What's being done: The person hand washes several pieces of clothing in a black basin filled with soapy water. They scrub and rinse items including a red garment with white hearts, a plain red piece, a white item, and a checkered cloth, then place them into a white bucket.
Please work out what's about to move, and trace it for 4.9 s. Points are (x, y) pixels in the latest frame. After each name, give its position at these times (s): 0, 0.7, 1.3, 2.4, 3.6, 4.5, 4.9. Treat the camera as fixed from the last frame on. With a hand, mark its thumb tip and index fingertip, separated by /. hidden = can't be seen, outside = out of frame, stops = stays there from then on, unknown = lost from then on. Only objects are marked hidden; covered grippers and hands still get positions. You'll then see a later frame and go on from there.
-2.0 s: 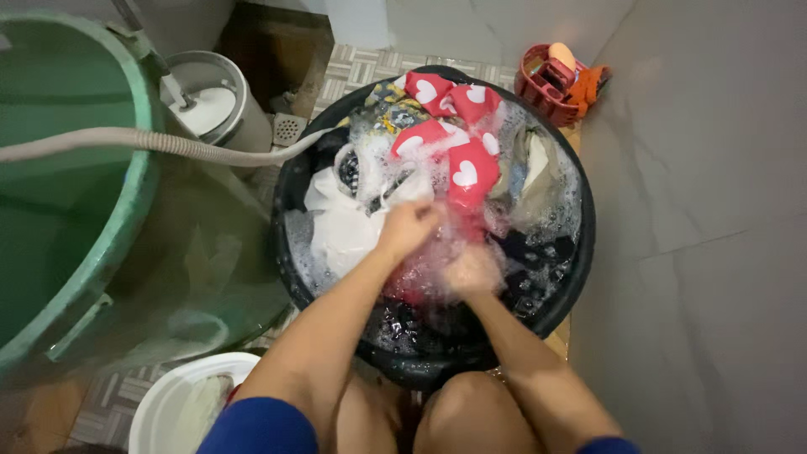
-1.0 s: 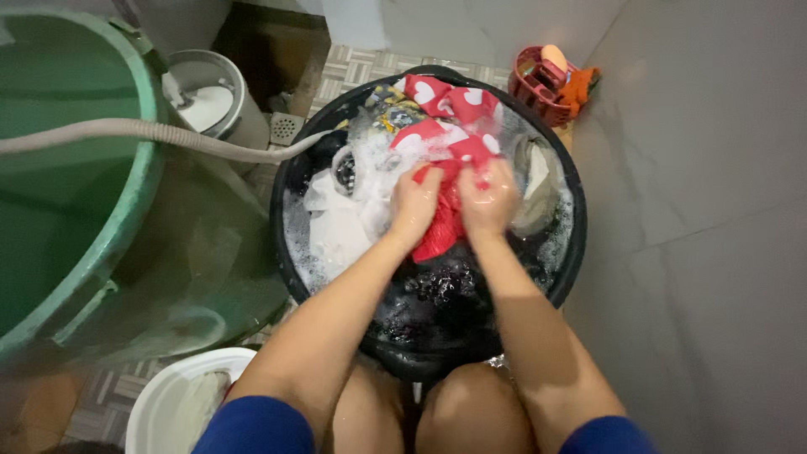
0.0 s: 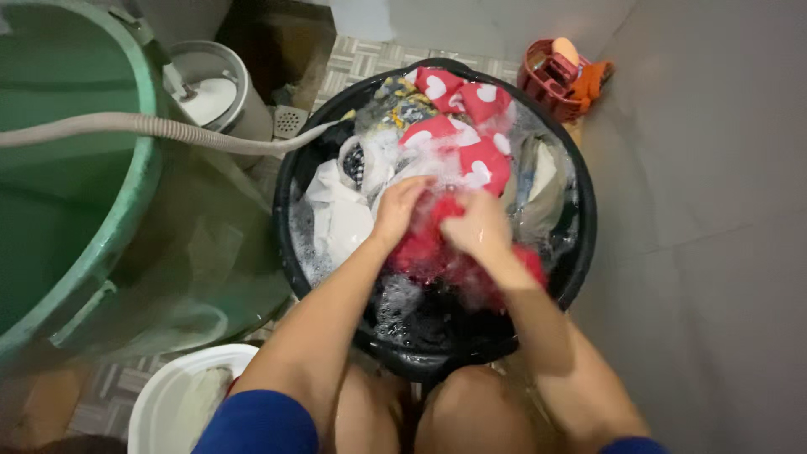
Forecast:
plain red garment: (435, 242) (437, 240) (430, 257) (459, 215) (398, 224) (433, 217) (485, 228)
left hand: (428, 188)/(439, 182) (436, 169)/(448, 177) (411, 265)/(422, 251) (440, 173)/(437, 193) (405, 253)/(393, 238) (420, 163)/(435, 160) (471, 198)/(442, 153)
right hand: (444, 218)/(448, 197) (463, 164)/(473, 172) (443, 278)/(455, 245) (474, 143)/(484, 157) (443, 265)/(448, 235) (433, 168)/(443, 154) (541, 166)/(570, 169)

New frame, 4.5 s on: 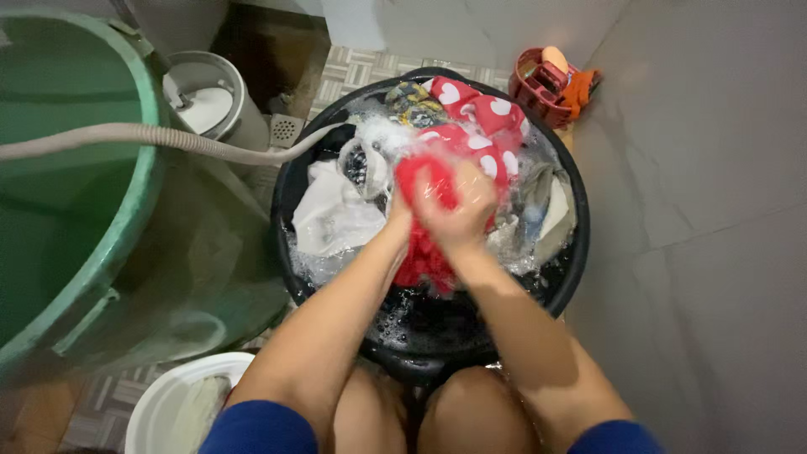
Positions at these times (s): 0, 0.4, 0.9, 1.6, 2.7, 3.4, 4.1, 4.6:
plain red garment: (426, 221) (477, 231) (424, 244) (414, 205) (433, 238) (407, 189) (419, 217) (404, 248)
left hand: (412, 169)/(427, 165) (462, 202)/(434, 159) (400, 288)/(404, 260) (376, 166)/(417, 155) (412, 266)/(398, 254) (371, 173)/(406, 168) (420, 218)/(408, 187) (399, 253)/(390, 248)
right hand: (424, 173)/(434, 159) (530, 170)/(558, 173) (425, 281)/(437, 249) (398, 196)/(418, 175) (428, 270)/(440, 244) (417, 147)/(421, 135) (464, 222)/(475, 209) (444, 269)/(452, 258)

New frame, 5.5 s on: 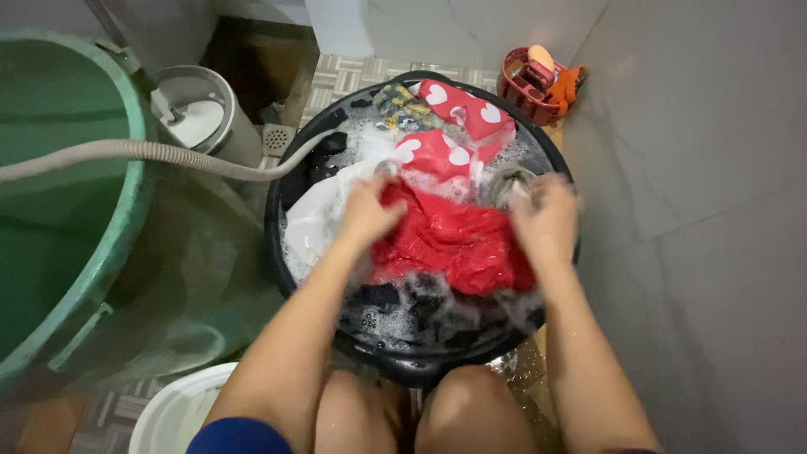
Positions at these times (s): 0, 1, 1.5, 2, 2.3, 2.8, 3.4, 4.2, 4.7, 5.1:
plain red garment: (451, 240) (467, 170) (442, 229) (423, 246) (426, 241) (468, 82) (442, 207) (452, 159) (444, 226) (434, 241)
left hand: (403, 209)/(396, 186) (361, 171)/(387, 158) (386, 196)/(396, 196) (398, 250)/(400, 233) (382, 217)/(380, 210) (403, 10)/outside (411, 256)/(407, 239) (395, 92)/(376, 80) (384, 213)/(388, 208) (395, 271)/(403, 259)
right hand: (511, 200)/(533, 186) (631, 76)/(596, 98) (499, 220)/(510, 187) (445, 264)/(453, 233) (467, 241)/(470, 232) outside (440, 265)/(442, 245) (525, 126)/(529, 107) (479, 211)/(495, 198) (444, 278)/(445, 243)

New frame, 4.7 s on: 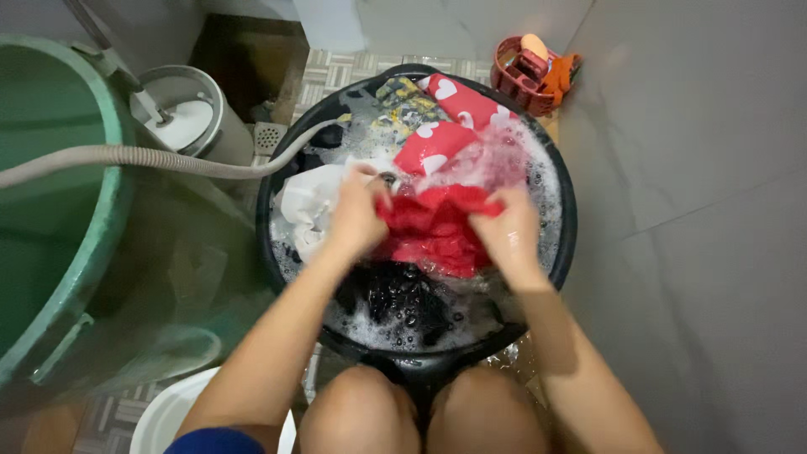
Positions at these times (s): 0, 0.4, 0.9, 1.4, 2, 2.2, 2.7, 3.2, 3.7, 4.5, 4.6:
plain red garment: (438, 227) (429, 240) (425, 206) (439, 194) (431, 240) (429, 246) (456, 163) (418, 220) (433, 234) (427, 181) (420, 192)
left hand: (377, 215)/(382, 210) (391, 272)/(399, 260) (365, 175)/(357, 159) (312, 126)/(323, 105) (403, 279)/(401, 250) (400, 275)/(394, 262) (415, 76)/(414, 69) (428, 163)/(405, 147) (414, 246)/(406, 204) (395, 152)/(394, 136) (415, 161)/(405, 138)
right hand: (472, 212)/(488, 198) (439, 279)/(440, 243) (478, 174)/(480, 154) (537, 167)/(540, 138) (440, 273)/(435, 248) (440, 262)/(447, 244) (489, 56)/(501, 55) (423, 207)/(437, 164) (418, 268)/(427, 236) (503, 157)/(485, 156) (473, 188)/(464, 194)

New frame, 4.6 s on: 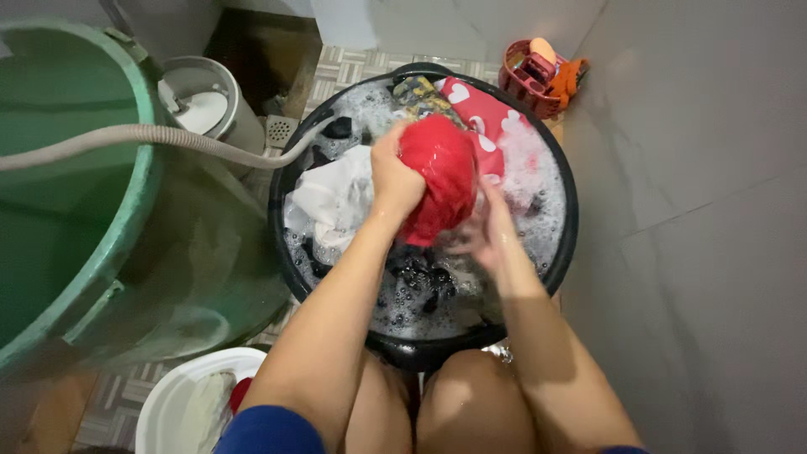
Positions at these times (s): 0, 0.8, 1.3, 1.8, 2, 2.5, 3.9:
plain red garment: (438, 174) (463, 153) (417, 167) (403, 217) (411, 230) (364, 245) (207, 422)
left hand: (429, 149)/(421, 126) (450, 157)/(437, 112) (387, 132)/(422, 136) (432, 187)/(423, 197) (436, 206)/(425, 204) (372, 195)/(366, 201) (370, 242)/(358, 191)
right hand: (483, 178)/(473, 184) (519, 158)/(474, 145) (432, 158)/(442, 152) (358, 258)/(356, 248) (361, 265)/(348, 246) (379, 292)/(359, 287) (438, 266)/(445, 258)

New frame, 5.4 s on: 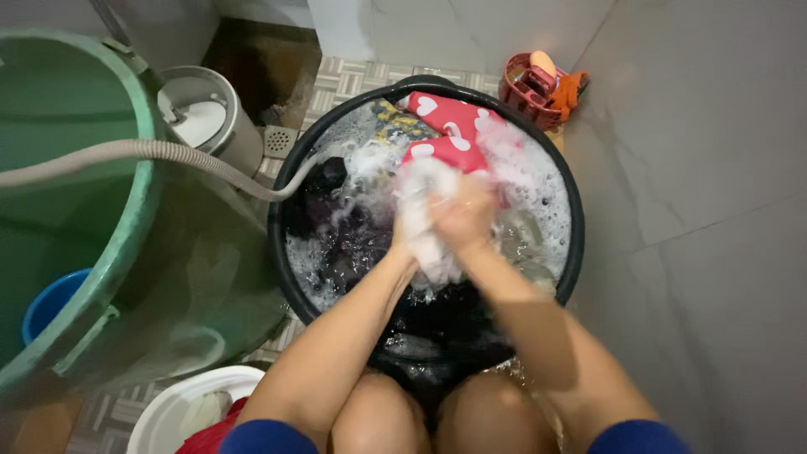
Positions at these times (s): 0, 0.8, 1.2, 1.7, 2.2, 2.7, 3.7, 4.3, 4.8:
white garment with checkered lining: (426, 221) (422, 250) (429, 223) (431, 201) (438, 231) (410, 254) (452, 202) (395, 226) (383, 236)
left hand: (427, 201)/(445, 200) (397, 265)/(407, 253) (388, 204)/(390, 192) (389, 171)/(433, 165) (393, 188)/(401, 191) (383, 285)/(382, 258) (299, 166)/(301, 134) (406, 279)/(393, 257) (392, 214)/(399, 197)
right hand: (428, 193)/(444, 183) (439, 284)/(449, 266) (444, 206)/(446, 187) (373, 238)/(396, 206) (512, 189)/(532, 192) (429, 301)/(437, 268) (604, 136)/(623, 129) (414, 271)/(424, 228) (432, 212)/(422, 202)

